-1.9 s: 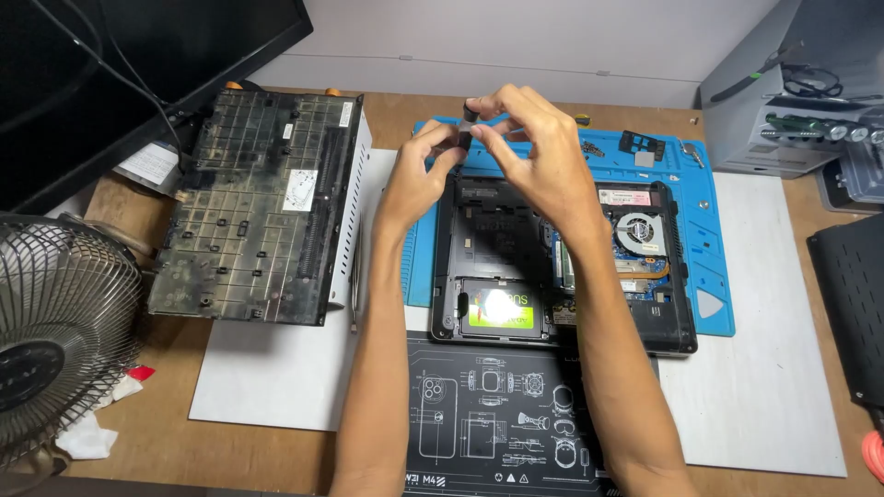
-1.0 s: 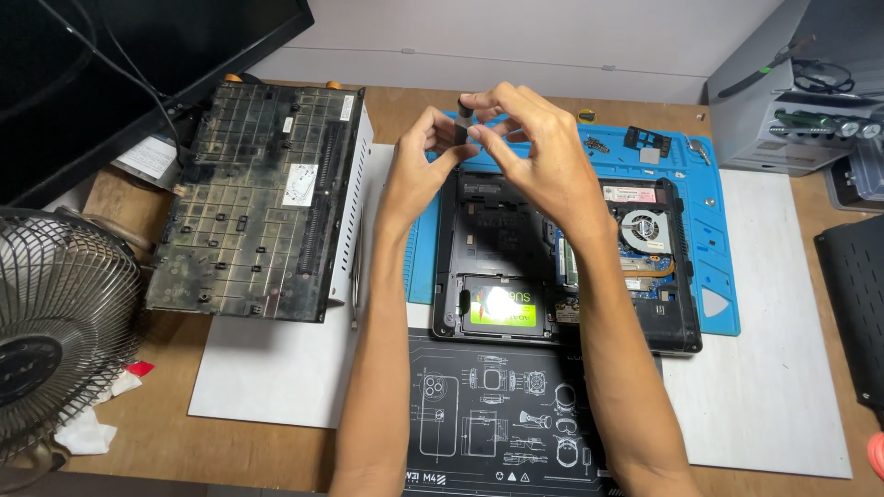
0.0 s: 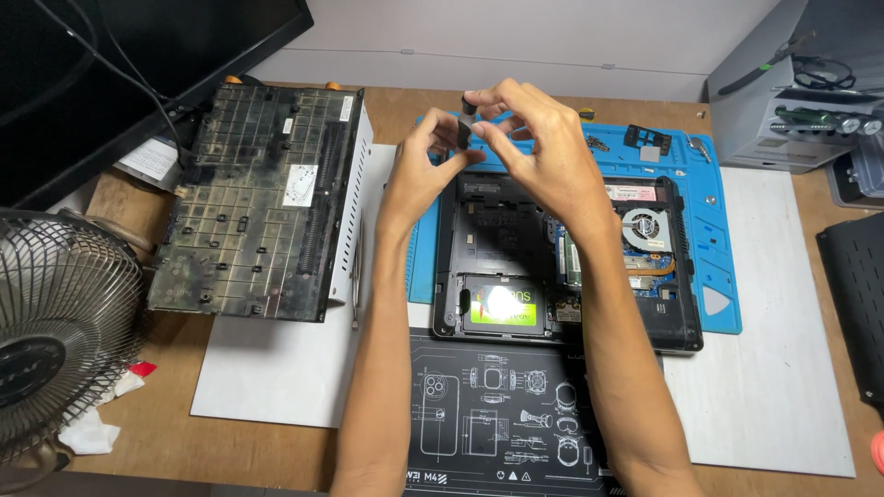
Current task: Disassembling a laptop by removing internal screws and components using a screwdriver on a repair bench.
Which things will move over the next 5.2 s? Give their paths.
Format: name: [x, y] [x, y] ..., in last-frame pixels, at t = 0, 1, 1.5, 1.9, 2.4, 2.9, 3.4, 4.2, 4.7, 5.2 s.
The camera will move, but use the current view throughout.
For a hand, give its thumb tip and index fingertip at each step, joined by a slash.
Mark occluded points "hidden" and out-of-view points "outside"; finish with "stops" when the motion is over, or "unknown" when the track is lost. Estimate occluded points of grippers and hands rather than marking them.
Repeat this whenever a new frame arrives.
black and silver precision screwdriver: [466, 126] [466, 125] [471, 121] [490, 119] [508, 119] [494, 127] [500, 124] [494, 118] [495, 117] [499, 125]
left hand: [484, 153]/[463, 136] [480, 149]/[465, 152] [476, 144]/[484, 134] [482, 138]/[481, 98] [459, 136]/[471, 109] [456, 139]/[469, 118] [461, 153]/[469, 131] [471, 155]/[475, 157] [473, 156]/[468, 159] [474, 157]/[471, 166]
right hand: [477, 126]/[469, 105] [475, 125]/[472, 112] [473, 122]/[478, 82] [485, 124]/[495, 110] [505, 120]/[512, 107] [497, 132]/[493, 120] [498, 129]/[501, 122] [501, 107]/[510, 96] [505, 106]/[514, 93] [499, 116]/[515, 101]

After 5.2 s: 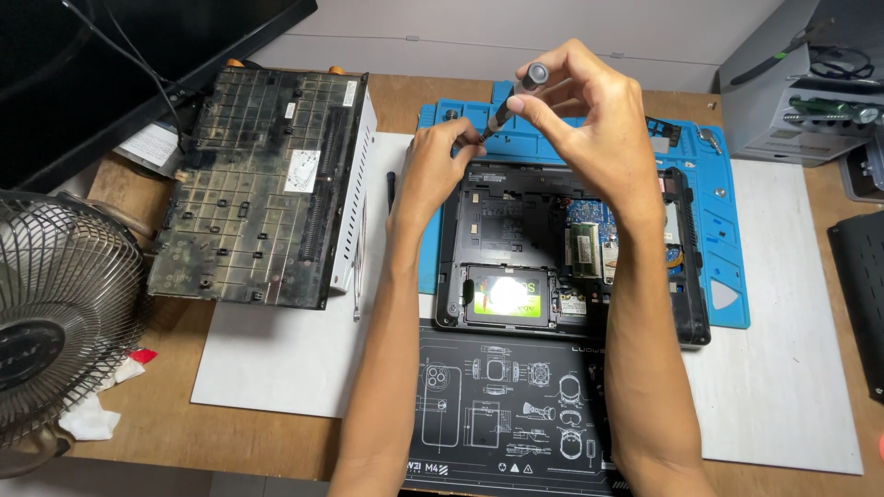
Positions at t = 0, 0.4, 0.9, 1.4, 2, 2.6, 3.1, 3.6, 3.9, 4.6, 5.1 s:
black and silver precision screwdriver: [507, 108] [508, 109] [510, 110] [510, 111] [515, 111] [513, 111] [516, 111] [534, 121] [606, 154] [718, 254] [719, 264]
left hand: [480, 145]/[476, 154] [486, 148]/[476, 155] [488, 148]/[479, 155] [492, 148]/[482, 156] [501, 150]/[487, 154] [504, 148]/[491, 151] [508, 149]/[495, 148] [532, 160]/[528, 151] [591, 181]/[590, 180] [687, 278]/[686, 268] [686, 283]/[693, 271]
right hand: [508, 98]/[524, 83] [508, 101]/[531, 91] [508, 100]/[530, 90] [507, 102]/[532, 91] [510, 100]/[534, 90] [506, 103]/[530, 92] [509, 103]/[532, 90] [522, 110]/[559, 99] [596, 153]/[625, 139] [736, 270]/[735, 234] [741, 269]/[737, 251]

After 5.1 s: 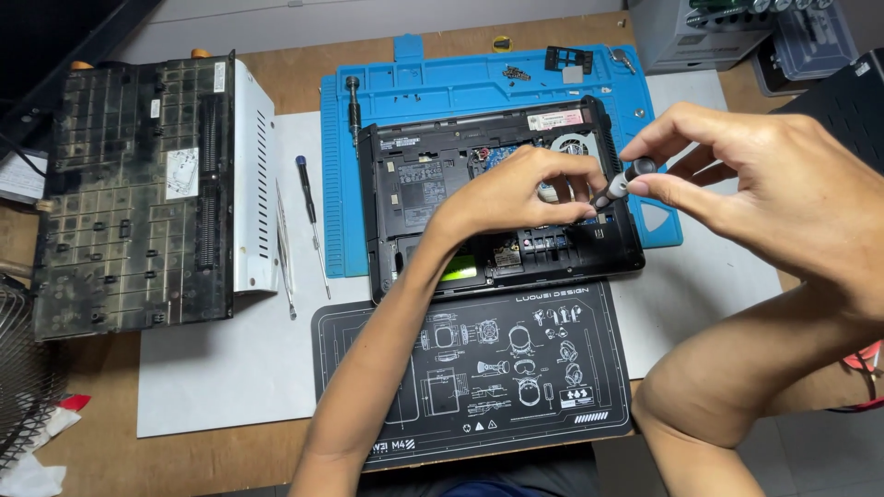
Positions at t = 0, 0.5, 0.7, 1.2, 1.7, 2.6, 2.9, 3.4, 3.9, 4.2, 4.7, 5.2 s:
left hand: [595, 213]/[601, 199] [597, 219]/[610, 203] [594, 217]/[610, 209] [601, 236]/[587, 216] [601, 227]/[595, 210] [607, 227]/[601, 212] [615, 233]/[612, 200] [607, 224]/[604, 218] [598, 203]/[619, 206] [596, 207]/[595, 205] [606, 220]/[596, 219] [597, 222]/[600, 226]
right hand: [637, 187]/[633, 169] [645, 197]/[641, 177] [645, 200]/[655, 185] [626, 199]/[659, 189] [627, 192]/[651, 161] [628, 200]/[635, 179] [624, 197]/[650, 187] [625, 202]/[635, 170] [631, 195]/[646, 189] [630, 194]/[639, 175] [627, 193]/[647, 191] [626, 202]/[647, 192]

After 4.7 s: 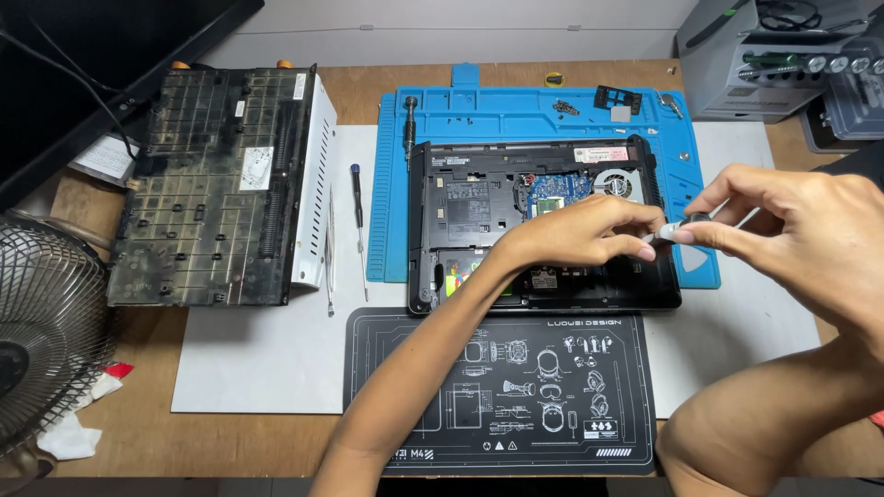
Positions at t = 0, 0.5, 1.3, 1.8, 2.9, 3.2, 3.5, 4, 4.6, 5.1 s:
black and silver precision screwdriver: [664, 233] [664, 236] [665, 220] [680, 213] [697, 179] [715, 95] [710, 98] [709, 99] [696, 92] [693, 84]
left hand: [656, 255]/[644, 253] [645, 256]/[647, 260] [531, 150]/[533, 129] [471, 171]/[433, 133] [472, 164]/[412, 93] [471, 165]/[418, 103] stops
right hand: [679, 231]/[698, 232] [676, 240]/[698, 232] [692, 207]/[706, 186] [702, 195]/[719, 179] [718, 153]/[740, 142] [743, 73]/[766, 62] [737, 73]/[752, 64] [733, 75]/[748, 64] [711, 67]/[740, 46] [713, 53]/[751, 37]

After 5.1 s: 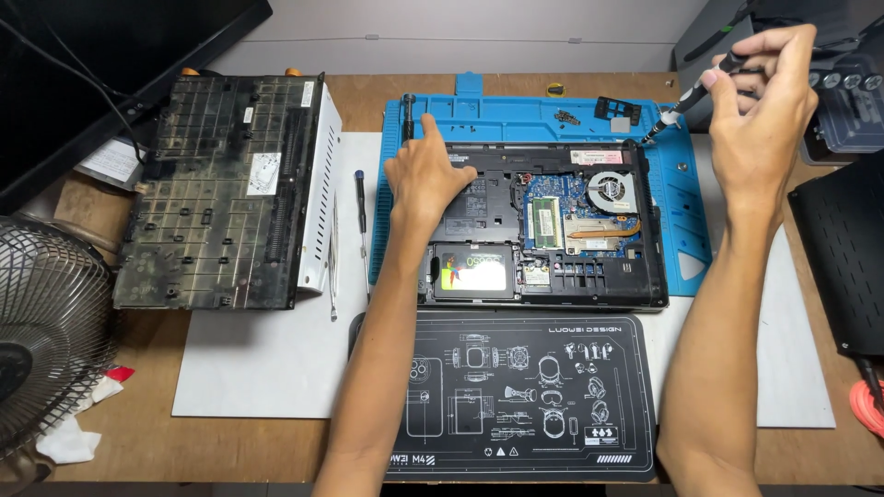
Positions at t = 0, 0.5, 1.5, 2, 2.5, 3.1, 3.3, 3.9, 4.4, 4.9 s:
left hand: [471, 170]/[422, 114] [473, 171]/[423, 115] [473, 172]/[422, 120] [474, 172]/[419, 123] [474, 173]/[420, 126] [475, 174]/[420, 126] [474, 173]/[420, 126] [475, 173]/[417, 124] [475, 172]/[419, 141] [475, 172]/[422, 142]
right hand: [711, 67]/[747, 53] [692, 64]/[739, 59] [698, 70]/[735, 57] [701, 68]/[734, 60] [703, 66]/[737, 56] [693, 66]/[734, 57] [707, 66]/[737, 55] stops

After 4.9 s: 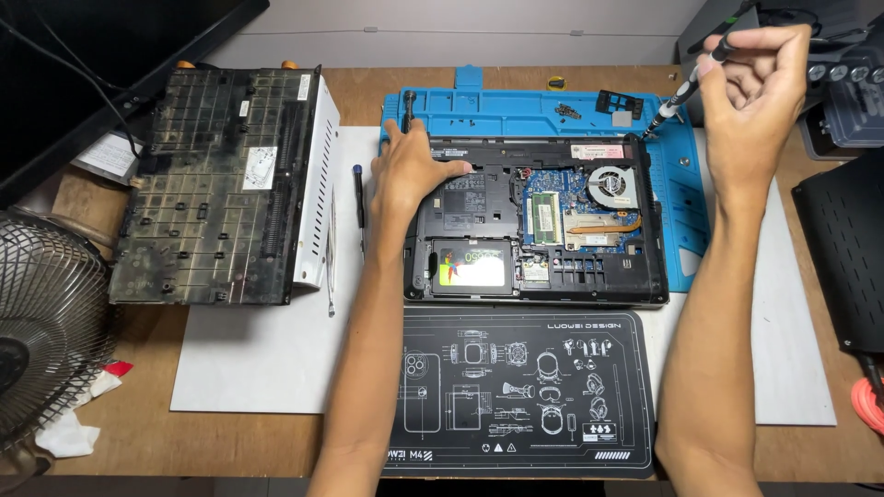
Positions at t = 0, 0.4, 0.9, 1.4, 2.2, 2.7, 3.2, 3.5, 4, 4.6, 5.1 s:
black and silver precision screwdriver: [685, 91] [691, 90] [694, 90] [693, 89] [697, 82] [528, 160] [414, 259] [404, 269] [400, 269] [408, 270] [405, 281]
left hand: [474, 167]/[421, 136] [473, 167]/[421, 137] [472, 167]/[422, 143] [474, 168]/[423, 145] [463, 149]/[419, 124] [419, 159]/[427, 159] [402, 190]/[408, 187] stops
right hand: [706, 57]/[738, 47] [704, 56]/[740, 49] [709, 56]/[746, 48] [705, 64]/[746, 44] [710, 59]/[781, 5] [525, 144]/[574, 101] [409, 277]/[404, 234] [401, 286]/[397, 251] [395, 289]/[390, 258] [398, 286]/[396, 260] [393, 295]/[395, 267]

